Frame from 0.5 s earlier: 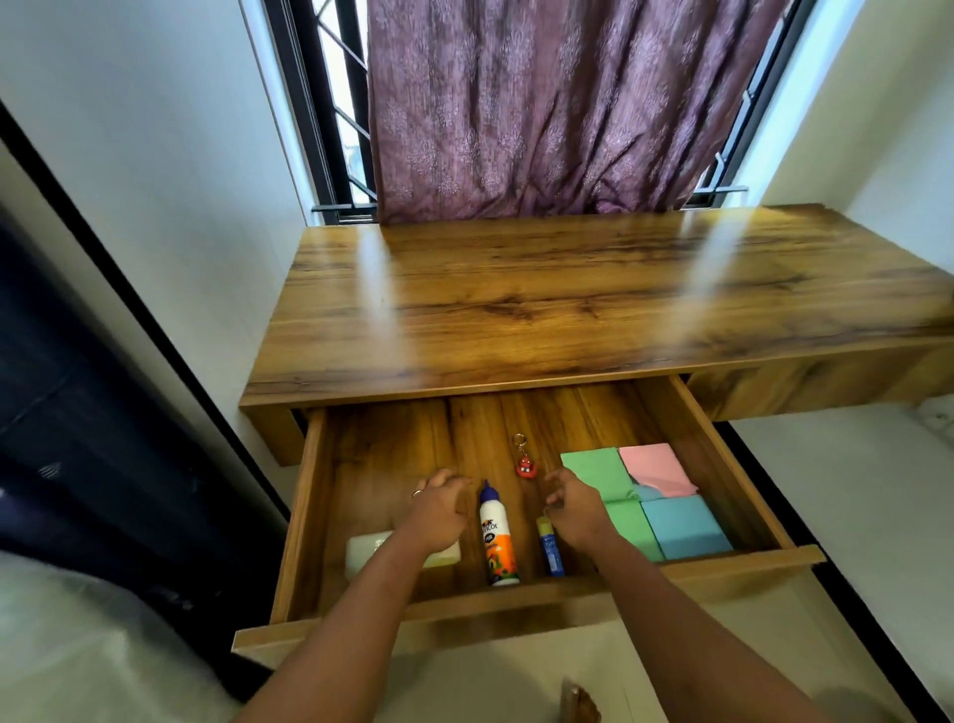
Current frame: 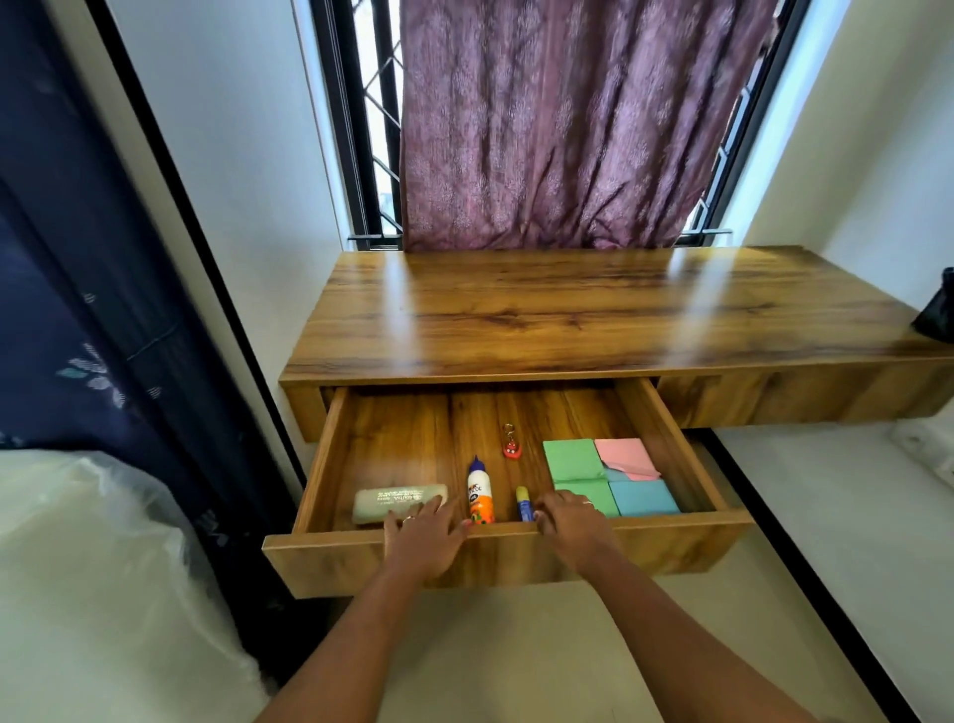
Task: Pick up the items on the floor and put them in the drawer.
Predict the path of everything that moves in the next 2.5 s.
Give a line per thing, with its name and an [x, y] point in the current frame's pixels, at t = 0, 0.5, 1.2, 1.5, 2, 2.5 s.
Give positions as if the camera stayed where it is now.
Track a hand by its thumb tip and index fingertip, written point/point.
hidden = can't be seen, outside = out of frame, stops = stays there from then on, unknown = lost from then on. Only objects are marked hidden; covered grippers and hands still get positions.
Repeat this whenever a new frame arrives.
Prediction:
wooden desk drawer: [507, 531] [511, 539] [509, 493] [499, 442] [491, 398] [480, 396]
left hand: [470, 517]/[454, 491] [483, 594]/[469, 519] [474, 541]/[471, 475] [472, 472]/[468, 423] [458, 384]/[467, 345] [471, 370]/[472, 364]
right hand: [536, 507]/[537, 499] [614, 593]/[599, 518] [605, 543]/[583, 479] [581, 479]/[565, 426] [556, 376]/[541, 344] [545, 374]/[536, 349]

